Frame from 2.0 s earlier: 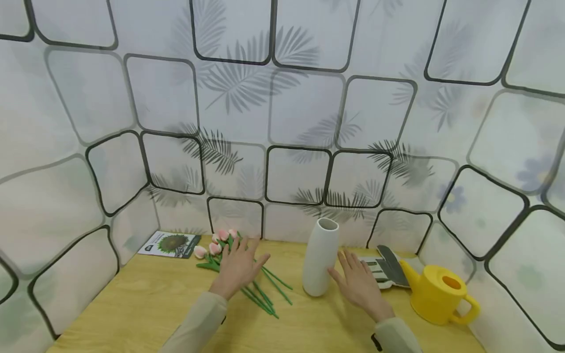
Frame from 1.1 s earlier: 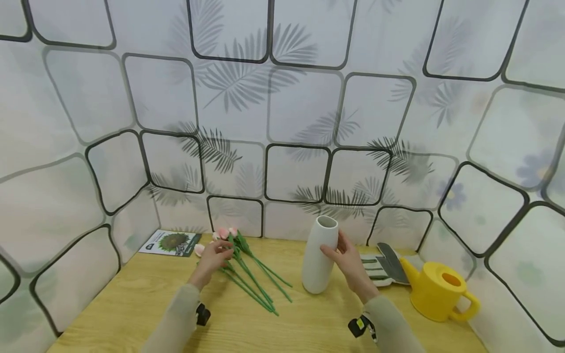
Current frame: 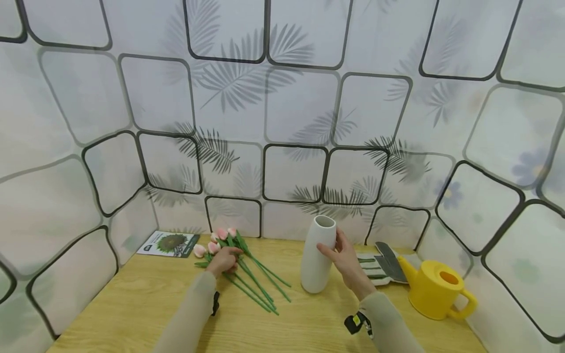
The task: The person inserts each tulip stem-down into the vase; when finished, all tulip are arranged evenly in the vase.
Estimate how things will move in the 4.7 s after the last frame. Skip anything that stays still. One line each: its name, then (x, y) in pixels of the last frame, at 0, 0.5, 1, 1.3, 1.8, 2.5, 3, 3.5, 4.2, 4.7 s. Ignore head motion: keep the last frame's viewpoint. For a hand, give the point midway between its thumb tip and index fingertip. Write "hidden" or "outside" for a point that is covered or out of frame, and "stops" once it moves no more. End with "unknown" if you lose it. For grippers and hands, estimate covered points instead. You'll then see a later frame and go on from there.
pink tulip with green stem: (243, 264) (238, 260) (241, 243) (240, 228) (240, 215) (249, 195) (260, 188) (272, 180) (299, 185) (323, 201)
left hand: (239, 256) (238, 249) (240, 232) (240, 219) (241, 207) (250, 188) (263, 182) (280, 179) (305, 189) (323, 208)

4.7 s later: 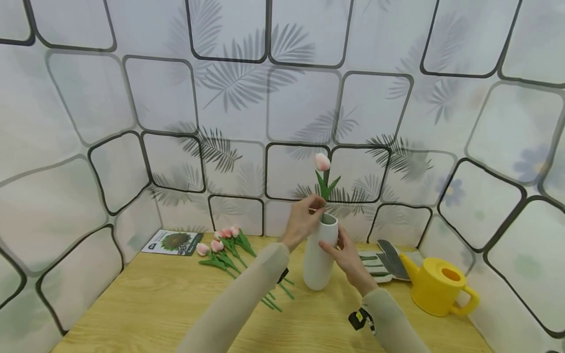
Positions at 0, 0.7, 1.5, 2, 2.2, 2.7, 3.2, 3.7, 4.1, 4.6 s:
left hand: (325, 206) (328, 213) (325, 212) (309, 211) (297, 213) (271, 225) (251, 237) (247, 250) (250, 252) (250, 253)

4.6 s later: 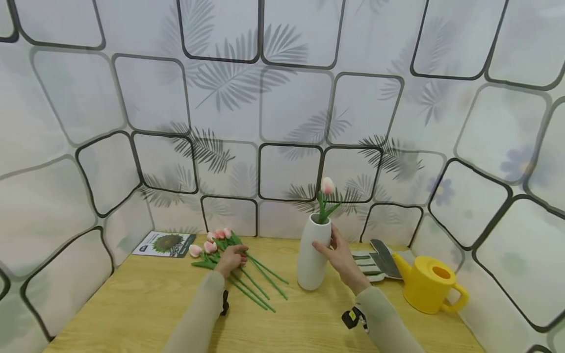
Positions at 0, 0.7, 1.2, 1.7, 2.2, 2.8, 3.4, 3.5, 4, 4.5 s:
pink tulip with green stem: (248, 257) (246, 254) (242, 234) (241, 215) (244, 208) (247, 200) (254, 188) (256, 187) (261, 182) (270, 177)
left hand: (244, 254) (243, 243) (240, 225) (239, 208) (241, 200) (243, 193) (253, 180) (255, 179) (264, 175) (277, 172)

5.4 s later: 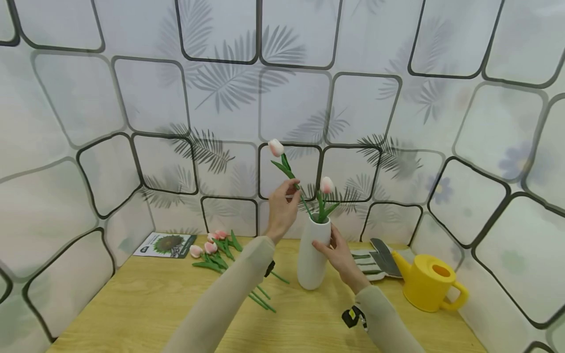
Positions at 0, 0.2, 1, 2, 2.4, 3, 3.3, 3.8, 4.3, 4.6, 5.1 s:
pink tulip with green stem: (297, 184) (303, 189) (312, 201) (317, 204) stops
left hand: (301, 186) (307, 192) (315, 207) (311, 209) (298, 215) (269, 233) (254, 237) (232, 249) (219, 266) stops

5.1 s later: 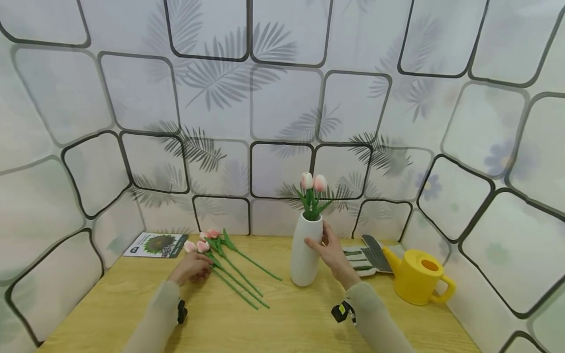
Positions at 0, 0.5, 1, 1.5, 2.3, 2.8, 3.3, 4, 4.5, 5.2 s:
pale pink tulip with green stem: (216, 272) (209, 251) (205, 234) (208, 223) (230, 201) (240, 189) (252, 177) (271, 178) (279, 180) (294, 192)
left hand: (211, 264) (208, 246) (205, 229) (210, 218) (230, 195) (239, 184) (255, 176) (278, 179) (287, 182) (302, 197)

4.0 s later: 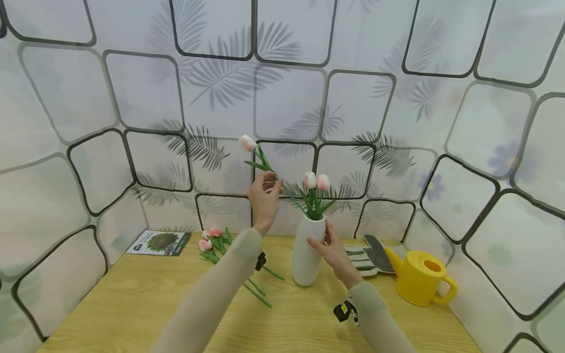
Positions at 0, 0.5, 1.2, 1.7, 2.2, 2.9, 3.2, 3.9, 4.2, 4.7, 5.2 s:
pale pink tulip with green stem: (274, 176) (282, 179) (297, 191) (303, 195) (306, 196) (307, 198) stops
left hand: (281, 177) (290, 181) (304, 196) (308, 200) (308, 203) (308, 205) (308, 206) (302, 208) (290, 216) (261, 225) (238, 242)

